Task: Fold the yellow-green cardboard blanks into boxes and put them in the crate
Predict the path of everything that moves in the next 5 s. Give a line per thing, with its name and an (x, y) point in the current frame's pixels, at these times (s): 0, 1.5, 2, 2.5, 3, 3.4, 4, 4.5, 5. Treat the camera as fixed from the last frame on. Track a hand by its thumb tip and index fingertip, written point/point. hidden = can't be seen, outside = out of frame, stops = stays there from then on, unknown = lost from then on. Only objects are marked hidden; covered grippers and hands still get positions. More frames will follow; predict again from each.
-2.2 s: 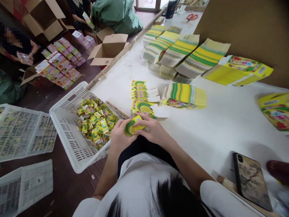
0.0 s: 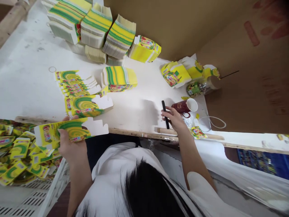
yellow-green cardboard box: (72, 131) (68, 135) (69, 134) (74, 134) (60, 143) (53, 146) (61, 152) (47, 157) (63, 143)
smartphone with patterned case: (165, 115) (143, 113) (165, 106) (166, 117) (164, 129) (164, 129) hidden hidden hidden
left hand: (59, 127)/(70, 119) (57, 130)/(67, 121) (57, 129)/(68, 120) (59, 130)/(67, 121) (53, 144)/(52, 128) (43, 148)/(59, 130) (49, 159)/(65, 134) (39, 155)/(62, 138) (44, 159)/(39, 147)
right hand: (162, 112)/(164, 109) (148, 104)/(139, 107) (162, 107)/(166, 104) (160, 116)/(171, 109) (87, 138)/(77, 134) (79, 153)/(89, 140) (82, 148)/(85, 137) (79, 163)/(72, 146) (90, 134)/(84, 136)

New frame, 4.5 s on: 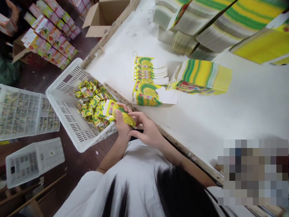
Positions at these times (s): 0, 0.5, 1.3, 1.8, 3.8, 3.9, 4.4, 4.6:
yellow-green cardboard box: (119, 113) (134, 110) (143, 123) (144, 114) hidden hidden hidden hidden
yellow-green cardboard box: (152, 93) (152, 93) (152, 93) (152, 93) (125, 114) (121, 115) (125, 111) (131, 118)
left hand: (116, 109)/(126, 106) (119, 113)/(116, 104) (149, 128)/(145, 113) (142, 121)/(137, 108) (123, 122)/(130, 104) (119, 122)/(126, 103) (124, 112)/(123, 110) (126, 131)/(111, 101)
right hand: (128, 131)/(129, 116) (147, 115)/(143, 114) (142, 116)/(136, 107) (145, 118)/(144, 100) (135, 121)/(135, 114) (134, 123)/(133, 116) (137, 118)/(140, 120) (141, 117)/(138, 120)

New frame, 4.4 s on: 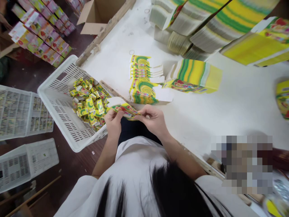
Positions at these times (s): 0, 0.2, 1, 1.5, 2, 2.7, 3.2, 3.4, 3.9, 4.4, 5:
yellow-green cardboard box: (123, 108) (129, 115) (136, 118) (133, 112) (133, 112) hidden hidden hidden hidden hidden hidden
yellow-green cardboard box: (149, 90) (149, 90) (149, 90) (149, 90) (149, 90) (147, 87) (122, 109) (117, 109) (124, 108) (127, 117) (131, 117)
left hand: (122, 109)/(121, 108) (125, 128)/(109, 98) (138, 123)/(135, 111) (133, 120)/(130, 107) (135, 121)/(132, 107) (117, 115)/(109, 105) (119, 105)/(130, 99) (103, 109)/(124, 100) (115, 110)/(123, 103) unknown
right hand: (135, 115)/(138, 117) (139, 114)/(136, 117) (135, 120)/(128, 105) (140, 114)/(134, 105) (137, 119)/(134, 112) (149, 95)/(155, 94) (131, 121)/(137, 120) (128, 123)/(133, 120) (134, 117)/(135, 119) (143, 112)/(137, 116) (136, 117)/(129, 109)

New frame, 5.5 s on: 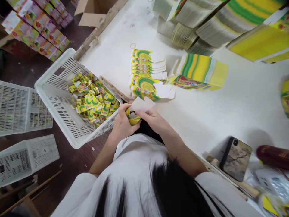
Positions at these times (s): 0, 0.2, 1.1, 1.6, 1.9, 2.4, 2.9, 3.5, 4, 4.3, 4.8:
yellow-green cardboard box: (135, 115) (134, 113) (135, 112) (136, 112) (135, 112) (136, 107) (135, 112) (97, 99) hidden hidden hidden
yellow-green cardboard box: (150, 86) (150, 86) (150, 86) (150, 86) (150, 86) (150, 86) (150, 86) (147, 86) (144, 87) (117, 109) (124, 105)
left hand: (138, 120)/(131, 106) (135, 119)/(132, 111) (133, 117)/(131, 107) (135, 119)/(135, 105) (134, 119)/(135, 108) (134, 116)/(132, 103) (133, 120)/(134, 106) (108, 109)/(92, 96) (131, 116)/(124, 101) (115, 106)/(125, 101) (120, 112)/(126, 105)
right hand: (136, 111)/(129, 108) (137, 109)/(130, 110) (139, 113)/(141, 115) (139, 112)/(138, 110) (136, 111)/(132, 106) (142, 108)/(140, 95) (142, 117)/(137, 113) (147, 99)/(148, 92) (147, 99)/(153, 98) (125, 123)/(132, 119) (131, 115)/(136, 116)

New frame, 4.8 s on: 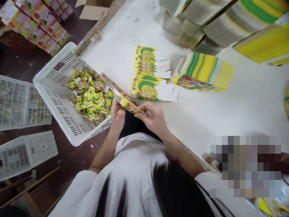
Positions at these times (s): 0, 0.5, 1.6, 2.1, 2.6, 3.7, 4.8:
yellow-green cardboard box: (127, 104) (127, 119) (137, 113) (138, 113) (136, 111) (135, 110) hidden
left hand: (122, 110)/(128, 103) (125, 121)/(109, 93) (141, 119)/(134, 103) (138, 120)/(135, 107) (138, 118)/(133, 105) (139, 117)/(132, 105) (132, 110)/(126, 99)
right hand: (133, 114)/(138, 115) (141, 114)/(137, 117) (138, 118)/(128, 110) (146, 117)/(138, 112) (143, 116)/(137, 112) (139, 116)/(139, 96) (155, 95)/(157, 91)

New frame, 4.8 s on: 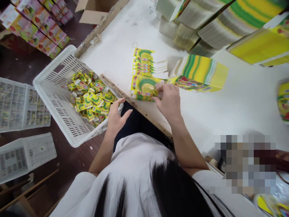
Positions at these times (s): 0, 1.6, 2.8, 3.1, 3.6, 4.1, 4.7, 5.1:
yellow-green cardboard box: (148, 85) (124, 118) (136, 111) stops
right hand: (153, 95)/(156, 91) (137, 113)/(130, 114) (136, 122)/(131, 100) (138, 120)/(132, 118) (133, 123)/(129, 113) (133, 122)/(129, 108) (135, 120)/(129, 105) (137, 119)/(135, 114)

